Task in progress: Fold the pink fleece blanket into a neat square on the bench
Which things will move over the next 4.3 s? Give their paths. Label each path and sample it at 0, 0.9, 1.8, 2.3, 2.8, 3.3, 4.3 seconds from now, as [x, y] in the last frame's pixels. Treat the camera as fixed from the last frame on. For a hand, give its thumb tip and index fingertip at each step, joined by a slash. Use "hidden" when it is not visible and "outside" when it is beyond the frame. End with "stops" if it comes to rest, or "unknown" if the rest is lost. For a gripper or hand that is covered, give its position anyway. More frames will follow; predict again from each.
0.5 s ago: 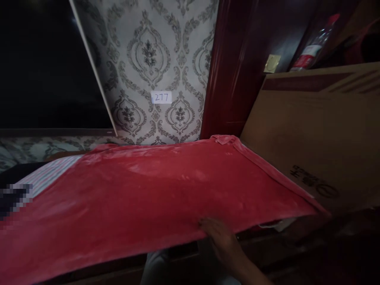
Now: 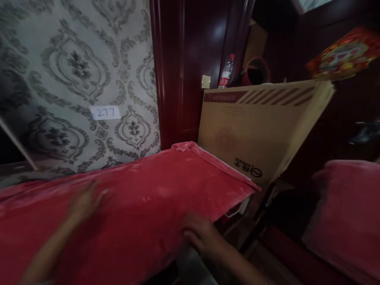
pink fleece blanket: [110, 218] [110, 218] [138, 190] [137, 191] [138, 191] [140, 191] [132, 212]
right hand: [186, 229]/[180, 227] [201, 164]/[199, 159] [194, 153]/[194, 148] [191, 148]/[192, 144] unknown

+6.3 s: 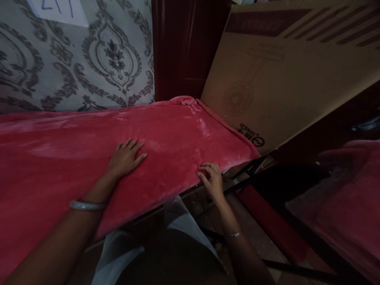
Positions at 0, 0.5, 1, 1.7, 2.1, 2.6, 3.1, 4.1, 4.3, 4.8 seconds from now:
right hand: [198, 171]/[197, 169] [221, 176]/[217, 181] [211, 172]/[207, 173] [194, 183]/[193, 179] [204, 185]/[201, 186] [188, 169]/[185, 160] [183, 163]/[180, 165] [161, 161]/[160, 160] [165, 161]/[163, 164] [168, 185]/[166, 182]

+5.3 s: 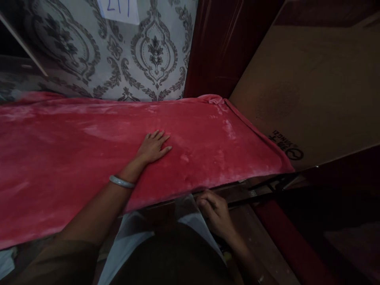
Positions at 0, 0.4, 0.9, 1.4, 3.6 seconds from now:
pink fleece blanket: [137, 149] [137, 149] [137, 149] [137, 149] [143, 159]
left hand: [170, 147]/[169, 136] [167, 144]/[165, 132] [164, 143]/[164, 133] [163, 143]/[162, 133] [46, 238]/[39, 208]
right hand: [202, 196]/[198, 204] [208, 150]/[211, 139] [238, 148]/[237, 142] [256, 142]/[253, 142] unknown

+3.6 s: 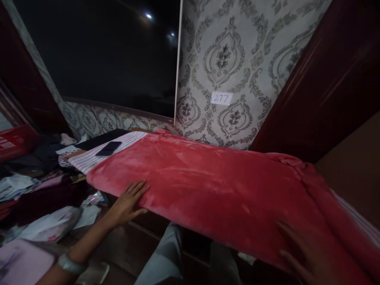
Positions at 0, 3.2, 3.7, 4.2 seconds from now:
pink fleece blanket: [205, 186] [201, 179] [195, 182] [197, 182]

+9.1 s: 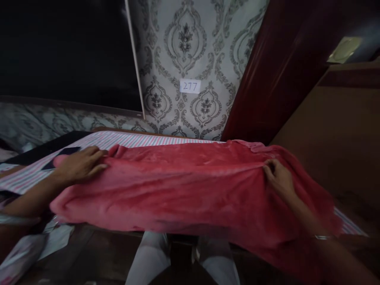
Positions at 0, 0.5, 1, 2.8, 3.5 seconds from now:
pink fleece blanket: [187, 182] [186, 187] [188, 190] [202, 110] [202, 111]
left hand: [107, 162]/[108, 155] [97, 175]/[107, 169] [77, 161]/[82, 165] [59, 61]/[51, 68] [72, 102]/[74, 98]
right hand: [265, 166]/[265, 165] [261, 164]/[261, 164] [284, 151]/[281, 149] [365, 50]/[364, 47] [304, 112]/[301, 108]

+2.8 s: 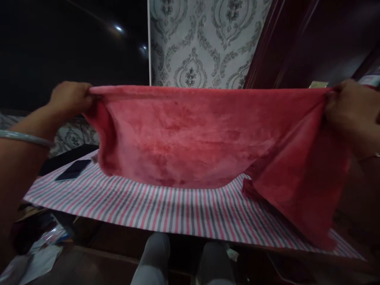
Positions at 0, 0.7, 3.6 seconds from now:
pink fleece blanket: [205, 135] [204, 135] [181, 192]
left hand: [103, 98]/[94, 100] [102, 124]/[102, 120] [126, 154]/[123, 158]
right hand: [321, 99]/[321, 96] [288, 138]/[286, 135] [208, 167]/[208, 164]

